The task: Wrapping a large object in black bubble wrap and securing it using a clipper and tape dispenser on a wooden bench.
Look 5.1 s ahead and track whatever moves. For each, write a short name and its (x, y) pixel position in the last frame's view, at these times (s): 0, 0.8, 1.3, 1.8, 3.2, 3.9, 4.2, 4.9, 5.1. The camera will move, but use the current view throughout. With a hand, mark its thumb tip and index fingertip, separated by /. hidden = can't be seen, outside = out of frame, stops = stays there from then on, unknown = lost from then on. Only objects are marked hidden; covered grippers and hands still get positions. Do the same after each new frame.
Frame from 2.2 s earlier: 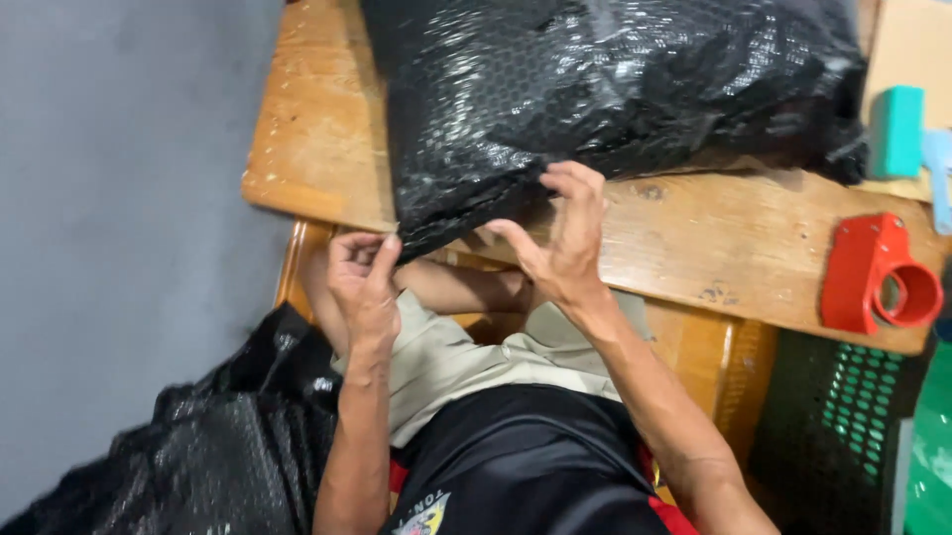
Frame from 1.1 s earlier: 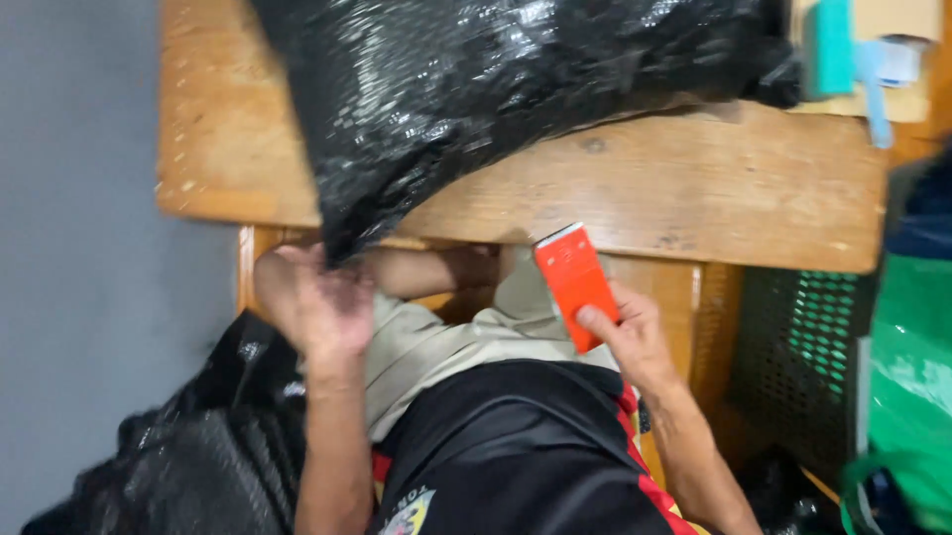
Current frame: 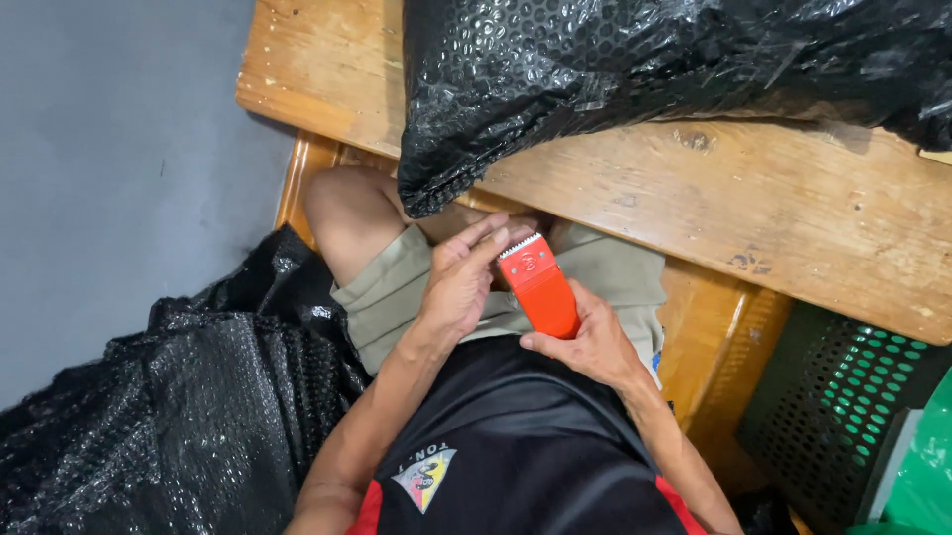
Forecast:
red tape dispenser: (540, 288) (550, 298) (542, 306) (546, 299) (660, 290) (879, 234) (854, 228) (863, 228) (863, 228)
piece of clear tape: hidden hidden hidden hidden (615, 292) (621, 264) (623, 265) (642, 274) (642, 276)
left hand: (506, 233)/(505, 210) (505, 237)/(494, 197) (501, 238)/(491, 194) (503, 236)/(492, 182) (643, 360)/(652, 290) (511, 302)/(599, 212) (521, 322)/(599, 210) (517, 304)/(624, 218) (510, 316)/(619, 223)
right hand: (523, 347)/(540, 311) (523, 349)/(545, 324) (528, 356)/(547, 330) (529, 346)/(550, 320) (617, 314)/(648, 300) (815, 260)/(897, 239) (725, 251)/(783, 224) (822, 280)/(871, 265) (670, 281)/(682, 252)

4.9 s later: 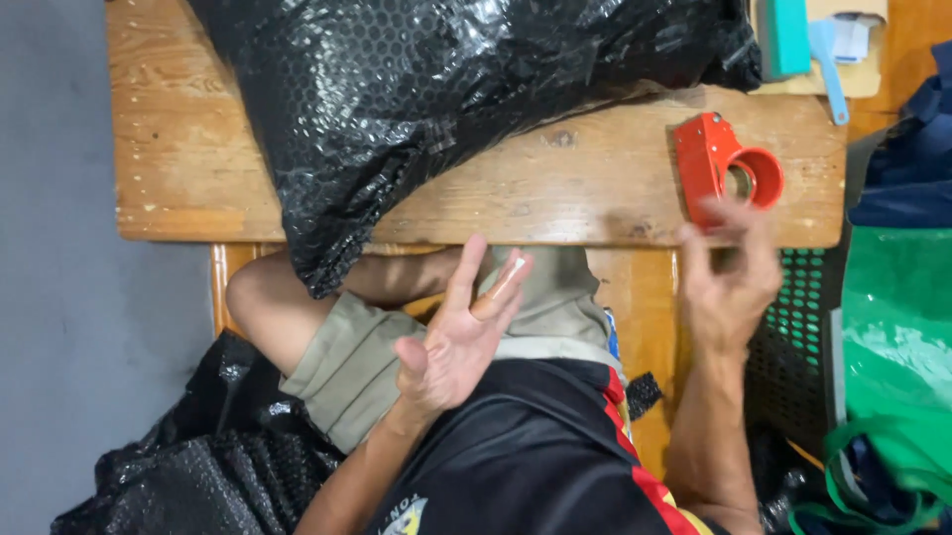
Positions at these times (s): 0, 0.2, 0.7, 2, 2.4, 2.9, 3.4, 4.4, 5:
black bubble-wrapped package: (454, 45) (454, 45) (454, 45) (454, 45) (454, 45) outside outside (374, 12) (369, 13)
piece of clear tape: (504, 282) (504, 284) (454, 291) (314, 249) (300, 244) (295, 238) (295, 240) (287, 249) hidden
left hand: (388, 355)/(481, 234) (385, 369)/(477, 240) (457, 434)/(411, 263) (294, 251)/(288, 253) (297, 244)/(295, 247) (293, 240)/(298, 240) (297, 239)/(301, 241) (302, 246)/(294, 244) (304, 256)/(293, 236)
right hand: (676, 227)/(704, 202) (544, 276)/(546, 245) (475, 284)/(492, 260) (319, 250)/(316, 199) (298, 240)/(285, 192) (287, 243)/(277, 202) (287, 246)/(265, 205) (266, 257)/(273, 241) (282, 260)/(274, 227)

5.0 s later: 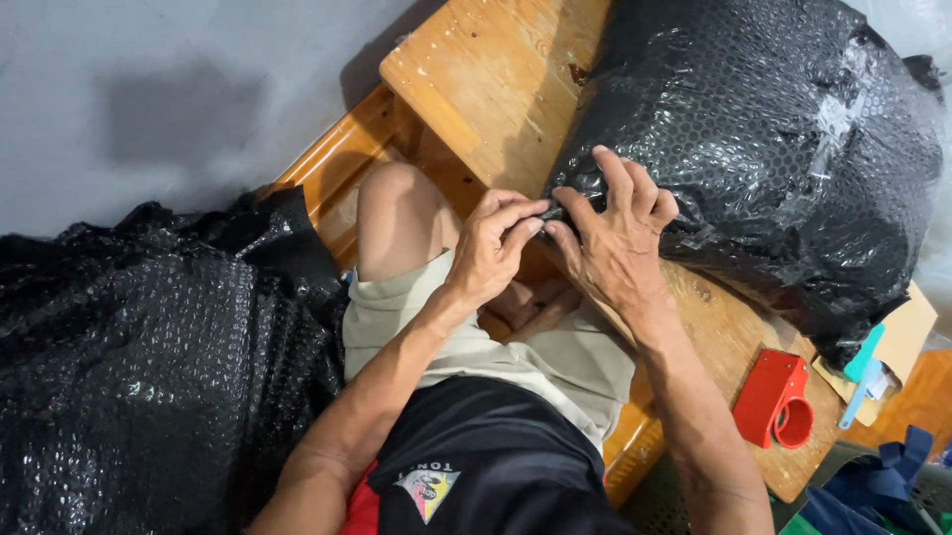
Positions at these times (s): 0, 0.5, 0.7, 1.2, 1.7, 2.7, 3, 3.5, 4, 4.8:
black bubble-wrapped package: (762, 149) (767, 141) (772, 137) (766, 139) (773, 156) (799, 224) (777, 169) (761, 176) (846, 129) (689, 237)
red tape dispenser: (773, 401) (773, 401) (773, 401) (773, 401) (773, 401) (773, 401) (804, 435) (851, 492) (903, 523) (903, 523)
left hand: (538, 223)/(548, 204) (537, 223)/(538, 210) (537, 222)/(540, 206) (530, 218)/(537, 206) (536, 214)/(522, 188) (604, 233)/(624, 162) (593, 192)/(607, 123) (567, 99)/(564, 75) outside (552, 207)/(556, 95)
right hand: (544, 217)/(562, 192) (553, 210)/(565, 201) (543, 216)/(557, 200) (540, 202)/(554, 206) (659, 306)/(692, 292) (812, 416)/(875, 430) (741, 412)/(800, 432) (824, 467)/(848, 478) outside (784, 382)/(833, 361)

